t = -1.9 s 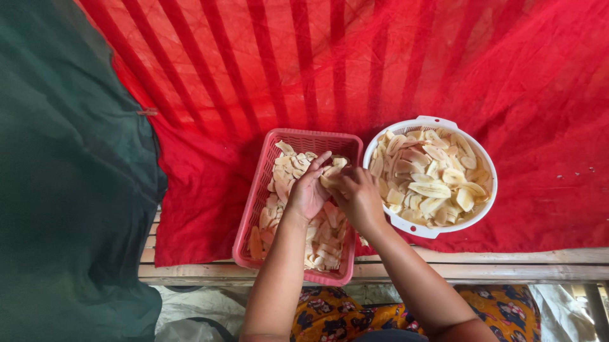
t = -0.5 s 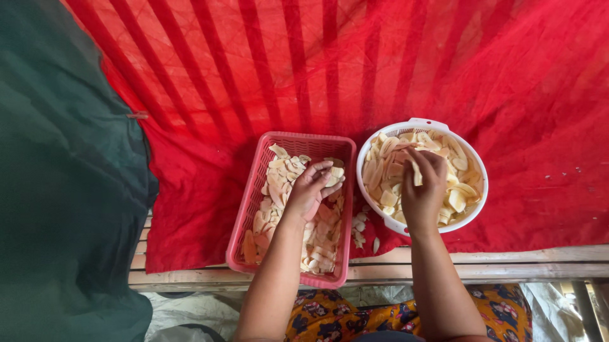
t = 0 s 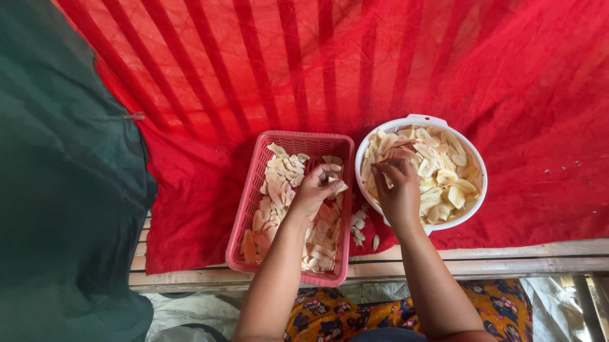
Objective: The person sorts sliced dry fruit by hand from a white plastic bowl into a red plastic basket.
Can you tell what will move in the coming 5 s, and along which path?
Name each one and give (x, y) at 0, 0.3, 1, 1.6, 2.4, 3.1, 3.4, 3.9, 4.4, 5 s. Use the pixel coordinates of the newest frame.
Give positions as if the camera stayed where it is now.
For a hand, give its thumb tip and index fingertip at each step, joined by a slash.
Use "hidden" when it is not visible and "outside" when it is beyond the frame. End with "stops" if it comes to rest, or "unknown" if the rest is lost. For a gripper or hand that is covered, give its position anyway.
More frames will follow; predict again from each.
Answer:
long dried fruit slice: hidden hidden hidden hidden (409, 175) (343, 194) (417, 170) (474, 191) stops
handful of dried fruit slices: hidden hidden hidden hidden hidden hidden hidden hidden (303, 172) (326, 184)
left hand: (340, 183)/(339, 170) (340, 185)/(339, 171) (286, 191)/(276, 182) (292, 191)/(288, 188) (315, 215)/(315, 200) (342, 194)/(349, 183) (287, 176)/(284, 167) (286, 191)/(285, 179) (301, 180)/(300, 165) (319, 190)/(320, 173)
right hand: (374, 172)/(375, 167) (343, 192)/(342, 183) (440, 165)/(439, 156) (356, 195)/(354, 187) (428, 171)/(430, 165) (351, 199)/(357, 177) (433, 169)/(436, 156) (430, 173)/(431, 161) (362, 188)/(359, 178) (346, 183)/(341, 170)

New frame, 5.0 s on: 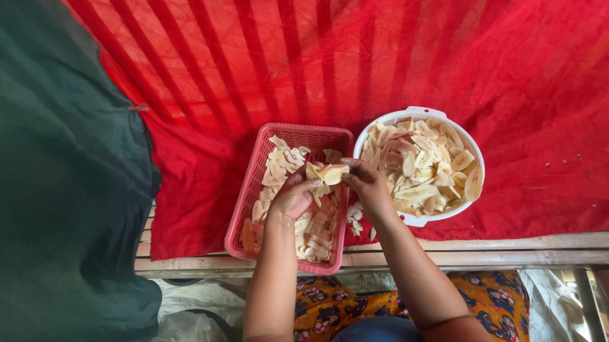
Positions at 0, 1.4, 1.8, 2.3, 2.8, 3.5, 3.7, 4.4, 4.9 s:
handful of dried fruit slices: (324, 177) (314, 174) (339, 192) (346, 188) (328, 171) (314, 162) (325, 166) stops
left hand: (317, 182)/(318, 165) (313, 178)/(313, 160) (339, 200)/(345, 176) (342, 201)/(350, 177) (328, 177)/(330, 158) (318, 168)/(313, 152) (329, 174)/(323, 156) stops
right hand: (344, 175)/(339, 162) (442, 145)/(439, 136) (382, 162)/(379, 155) (413, 156)/(415, 142) (381, 152)/(378, 143) (384, 152)/(382, 144) (350, 169)/(351, 159) (374, 149)/(373, 143) (379, 150)/(377, 142)

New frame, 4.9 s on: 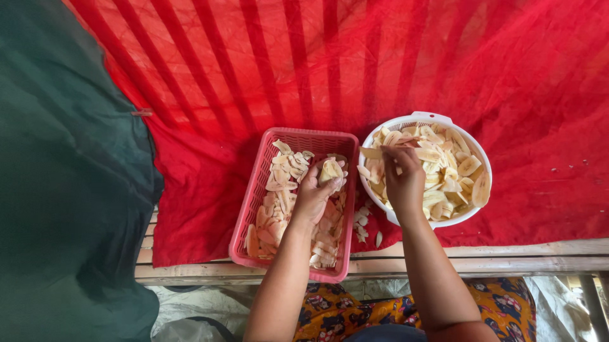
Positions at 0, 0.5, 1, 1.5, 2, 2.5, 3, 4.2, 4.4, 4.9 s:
handful of dried fruit slices: (331, 171) (334, 174) (330, 175) (332, 177) (327, 171) (322, 174) (344, 184) hidden hidden hidden
left hand: (338, 180)/(333, 160) (340, 180)/(339, 163) (338, 178)/(336, 163) (344, 180)/(340, 166) (333, 174)/(330, 162) (320, 173)/(336, 162) (342, 182)/(357, 175) (305, 168)/(289, 152) (310, 171)/(294, 154) (302, 178)/(291, 161)
right hand: (386, 156)/(384, 148) (352, 170)/(351, 169) (356, 169)/(358, 167) (365, 167)/(363, 165) (345, 182)/(344, 170) (348, 183)/(347, 170) (372, 174)/(376, 160) (429, 163)/(438, 151) stops

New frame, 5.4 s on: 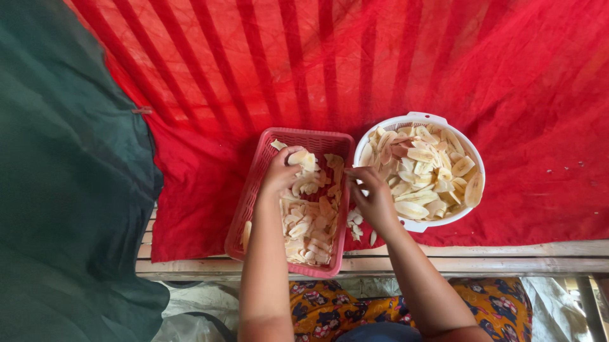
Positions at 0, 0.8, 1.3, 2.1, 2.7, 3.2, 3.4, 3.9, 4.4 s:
handful of dried fruit slices: (304, 161) (320, 173) (320, 176) (332, 193) (341, 191) (338, 197) (338, 194) (341, 195) (333, 183)
left hand: (300, 169)/(301, 152) (313, 176)/(310, 159) (311, 177)/(307, 158) (337, 191)/(338, 170) (340, 193)/(342, 172) (338, 197)/(343, 176) (336, 194)/(340, 174) (341, 195)/(342, 174) (331, 185)/(331, 165)
right hand: (349, 185)/(347, 171) (330, 197)/(328, 183) (374, 167)/(374, 162) (337, 189)/(332, 178) (358, 169)/(356, 161) (358, 182)/(353, 175) (400, 165)/(400, 145) (355, 178)/(358, 172) (353, 190)/(347, 181)

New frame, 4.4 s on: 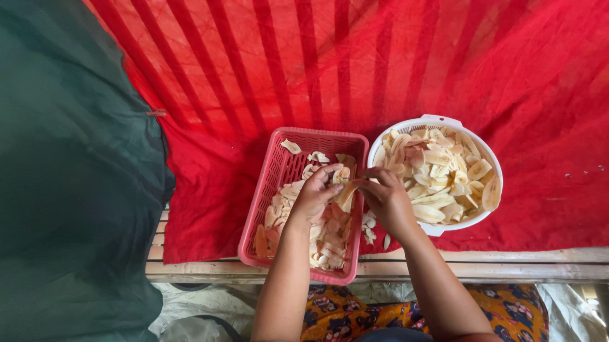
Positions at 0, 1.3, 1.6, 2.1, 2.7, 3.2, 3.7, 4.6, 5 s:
handful of dried fruit slices: (343, 185) (342, 183) (349, 193) (352, 195) (335, 180) hidden hidden hidden hidden
left hand: (341, 187)/(341, 167) (342, 185)/(339, 164) (349, 195)/(348, 169) (348, 195)/(351, 177) (340, 184)/(338, 166) (318, 167)/(313, 153) (327, 194)/(327, 163) (326, 200)/(314, 185) (331, 182)/(319, 180)
right hand: (363, 192)/(357, 183) (409, 161)/(408, 154) (359, 190)/(354, 181) (413, 146)/(413, 135) (389, 163)/(389, 154) (400, 153)/(397, 147) (420, 158)/(420, 153) (395, 175)/(394, 171) (386, 180)/(385, 176)

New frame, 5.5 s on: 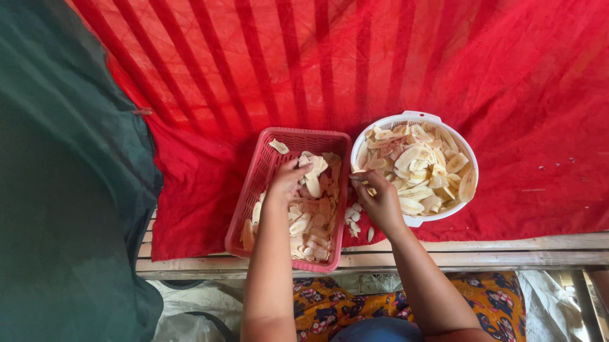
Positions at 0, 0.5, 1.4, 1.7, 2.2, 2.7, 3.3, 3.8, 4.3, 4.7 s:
handful of dried fruit slices: (312, 171) (336, 192) (340, 187) (340, 183) (337, 186) (326, 182) (321, 169) (351, 184) (359, 180) (365, 183)
left hand: (313, 166)/(312, 163) (342, 192)/(346, 177) (338, 179)/(341, 174) (335, 182)/(338, 166) (331, 177)/(336, 172) (325, 171)/(328, 166) (322, 167)/(323, 159) (353, 186)/(355, 179) (362, 184)/(363, 178) (372, 189)/(367, 178)
right hand: (356, 183)/(353, 175) (345, 181)/(346, 169) (391, 149)/(391, 147) (408, 151)/(408, 138) (355, 181)/(355, 175) (432, 150)/(433, 146) (392, 173)/(390, 161) (364, 181)/(364, 171) (366, 183)/(367, 171) (370, 184)/(372, 173)

